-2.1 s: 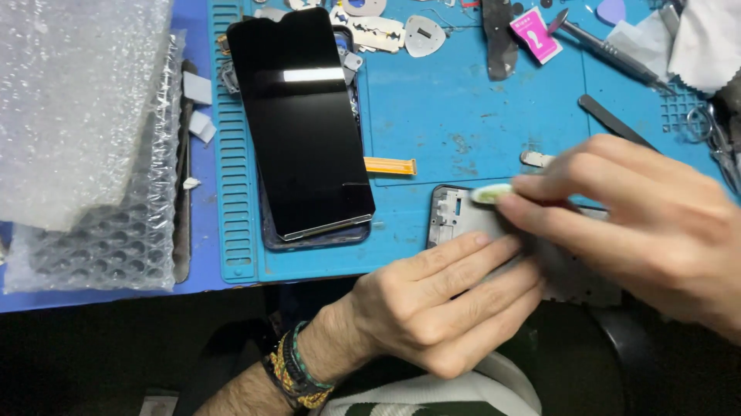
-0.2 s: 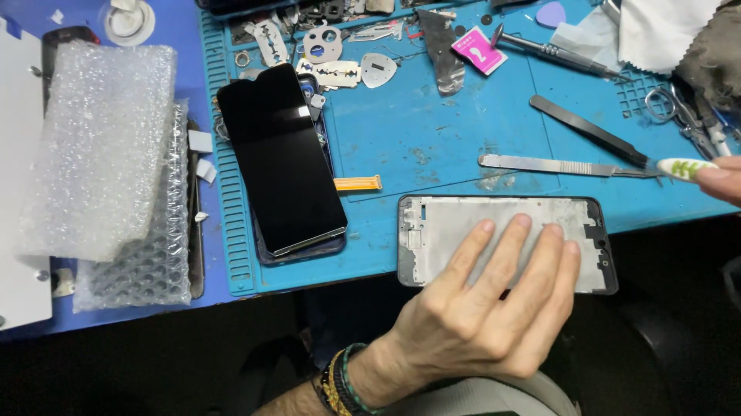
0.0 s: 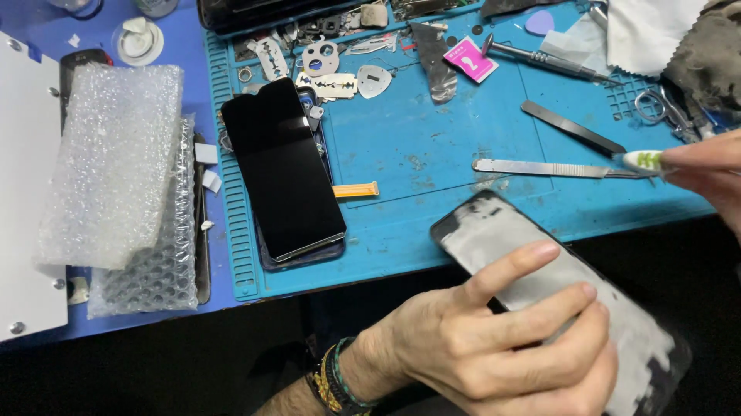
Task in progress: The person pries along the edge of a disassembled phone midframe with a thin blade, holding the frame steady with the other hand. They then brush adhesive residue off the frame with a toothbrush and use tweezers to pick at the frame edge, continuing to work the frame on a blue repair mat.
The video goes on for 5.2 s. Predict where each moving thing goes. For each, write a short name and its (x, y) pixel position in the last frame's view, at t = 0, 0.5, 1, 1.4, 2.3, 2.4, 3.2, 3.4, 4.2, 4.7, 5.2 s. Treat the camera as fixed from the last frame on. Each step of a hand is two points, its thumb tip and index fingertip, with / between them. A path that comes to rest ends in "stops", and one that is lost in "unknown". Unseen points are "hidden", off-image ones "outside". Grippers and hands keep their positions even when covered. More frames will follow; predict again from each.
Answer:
silver and black phone midframe: (560, 310) (515, 302) (516, 297) (512, 303) (514, 298) (513, 298) (503, 295) (501, 294) stops
short green and white toothbrush: (665, 163) (563, 200) (520, 191) (478, 192) (600, 136) stops
thin metal scalpel: (564, 170) (564, 170) (564, 170) (564, 170) (571, 183) (576, 177) (662, 280) (635, 279) (599, 265) (601, 265) (594, 258)
left hand: (587, 329)/(602, 333) (511, 327)/(521, 316) (504, 334)/(525, 312) (504, 330)/(524, 309) (512, 307)/(513, 307) (509, 306)/(513, 296) (499, 298)/(508, 282) (498, 298)/(508, 280) (493, 297)/(504, 280) stops
right hand: (671, 177)/(666, 160) (605, 211)/(568, 203) (548, 217)/(535, 210) (524, 215)/(484, 201) (587, 186)/(583, 178) (588, 185)/(586, 176) (607, 257)/(617, 247) (610, 262)/(590, 252) (580, 269)/(572, 260) (581, 266)/(566, 251) (557, 256)/(565, 247)

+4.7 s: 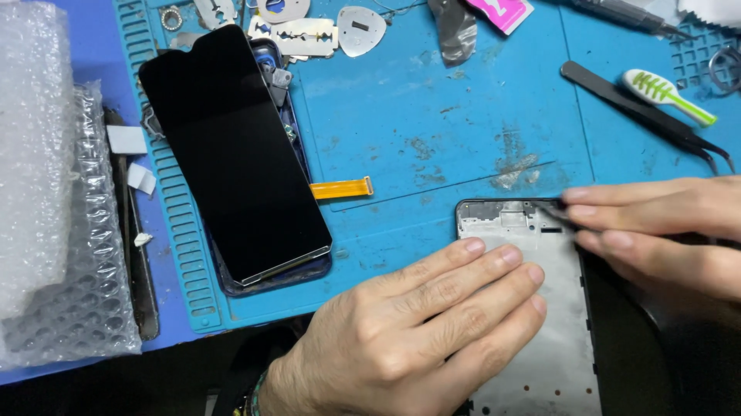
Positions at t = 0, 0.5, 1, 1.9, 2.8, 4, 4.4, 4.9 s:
thin metal scalpel: (619, 245) (620, 244) (566, 247) (562, 248) (571, 263) (584, 273) (583, 281) (605, 276)
left hand: (520, 323)/(534, 304) (518, 324)/(535, 303) (511, 330)/(534, 305) (509, 328)/(532, 302) (507, 329)/(532, 300) (507, 331)/(532, 304) (510, 334)/(535, 308) (512, 336)/(533, 314)
right hand: (607, 256)/(592, 239) (585, 250)/(602, 246) (559, 246)/(534, 234) (552, 274)/(532, 244) (562, 265)/(516, 245) (568, 268)/(528, 237) (574, 286)/(533, 238) (577, 299)/(550, 265)

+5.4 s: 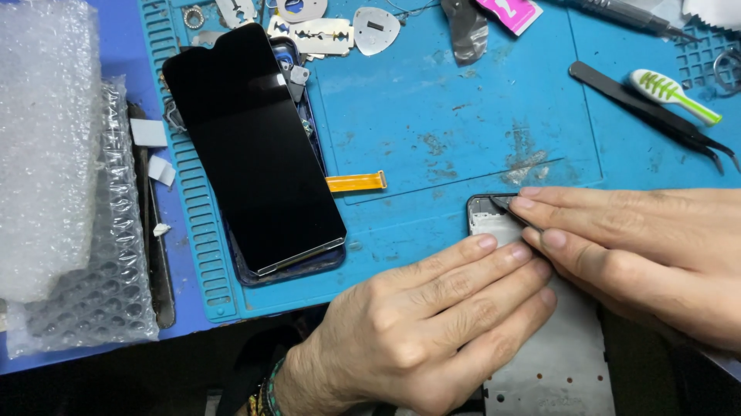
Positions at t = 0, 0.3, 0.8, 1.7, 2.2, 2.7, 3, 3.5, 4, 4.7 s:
silver and black phone midframe: (540, 314) (544, 316) (547, 316) (516, 315) (523, 303) (528, 309) (526, 309) (531, 358) (477, 329) (435, 334)
thin metal scalpel: (591, 261) (615, 262) (622, 260) (584, 260) (584, 254) (609, 262) (600, 257) (627, 324) (574, 282) (530, 290)
left hand: (524, 318)/(548, 293) (524, 317)/(546, 295) (525, 320)/(550, 294) (516, 316)/(521, 308) (516, 303)/(536, 302) (522, 309)/(543, 309) (518, 310)/(542, 311) (506, 361)/(537, 342) (459, 330)/(486, 302) (427, 332)/(443, 309)
right hand: (583, 282)/(544, 236) (580, 276)/(556, 241) (592, 275)/(566, 239) (568, 269)/(563, 251) (557, 265)/(556, 250) (601, 248)/(588, 257) (586, 258)/(584, 252) (556, 286)/(551, 257) (512, 266)/(498, 243) (493, 292)/(473, 268)

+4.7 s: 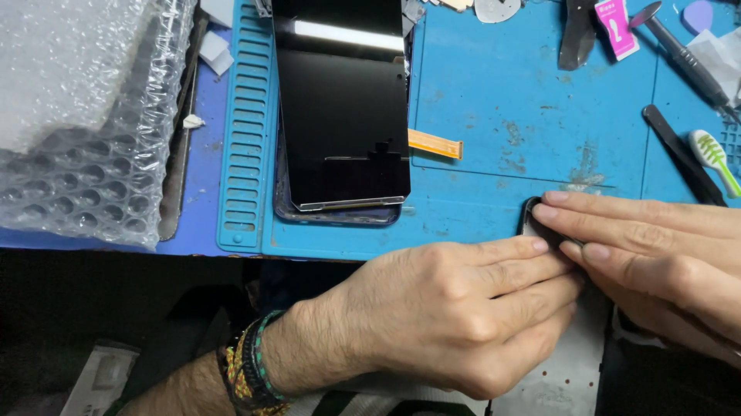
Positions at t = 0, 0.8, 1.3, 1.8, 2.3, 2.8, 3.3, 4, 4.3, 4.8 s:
thin metal scalpel: (643, 291) (617, 285) (615, 279) (619, 283) (618, 279) (613, 284) stops
left hand: (548, 311)/(572, 289) (535, 315)/(552, 294) (534, 312)/(551, 297) (536, 313)/(558, 293) (538, 315)/(563, 288) (539, 318)/(561, 289) (540, 318)/(560, 290) stops
right hand: (584, 290)/(580, 260) (576, 292)/(567, 260) (562, 266)/(582, 264) (564, 270)/(588, 257) (574, 290)/(576, 258) (577, 294)/(570, 265) (572, 291)/(570, 272) (569, 297)/(567, 270) (575, 295)/(569, 268) (566, 293)/(565, 266)

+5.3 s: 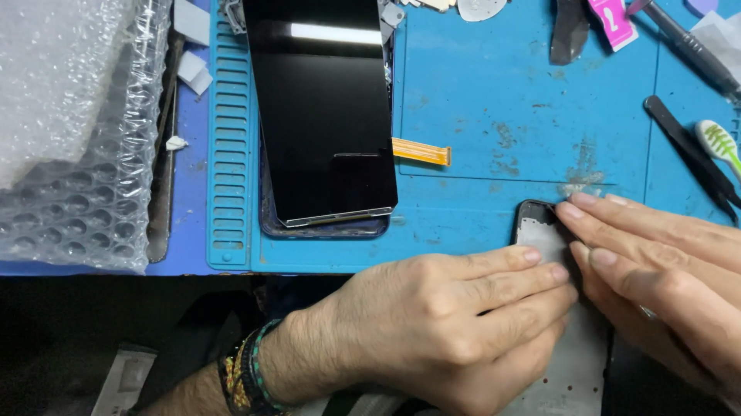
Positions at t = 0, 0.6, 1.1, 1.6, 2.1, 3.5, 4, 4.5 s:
thin metal scalpel: (637, 303) (648, 305) (629, 286) (620, 282) (621, 291) (624, 289) (628, 306) (677, 249)
left hand: (541, 325)/(563, 303) (548, 331)/(567, 309) (545, 337)/(560, 312) (543, 327)/(564, 300) (546, 328)/(570, 303) (546, 327)/(565, 305) (546, 338)/(557, 325) (540, 335)/(554, 319)
right hand: (574, 280)/(593, 270) (580, 283)/(614, 275) (592, 299)/(585, 277) (574, 291)/(569, 266) (573, 297)/(568, 264) (582, 306)/(569, 278) (584, 310)/(565, 289) (608, 238)/(629, 221)

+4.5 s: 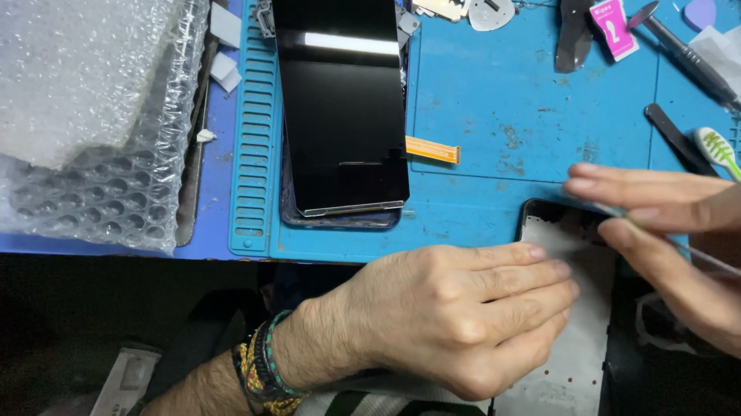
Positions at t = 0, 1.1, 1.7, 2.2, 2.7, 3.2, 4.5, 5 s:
silver and black phone midframe: (558, 315) (555, 314) (560, 316) (569, 319) (569, 324) (577, 335) (579, 294) (569, 272)
thin metal scalpel: (675, 244) (657, 248) (657, 250) (649, 251) (707, 254) outside (692, 284) (691, 289)
left hand: (542, 320)/(555, 305) (542, 317)/(555, 303) (548, 322)/(560, 304) (553, 325)/(565, 311) (569, 380)/(580, 354) (566, 360)/(591, 343) (556, 304)/(566, 288) (591, 313)/(606, 306)
right hand: (609, 235)/(628, 217) (590, 242)/(619, 235) (587, 245)/(622, 245) (584, 250)/(621, 254) (653, 242)/(660, 229) (707, 244)/(694, 219) (661, 270)/(652, 260) (652, 272)/(652, 270)

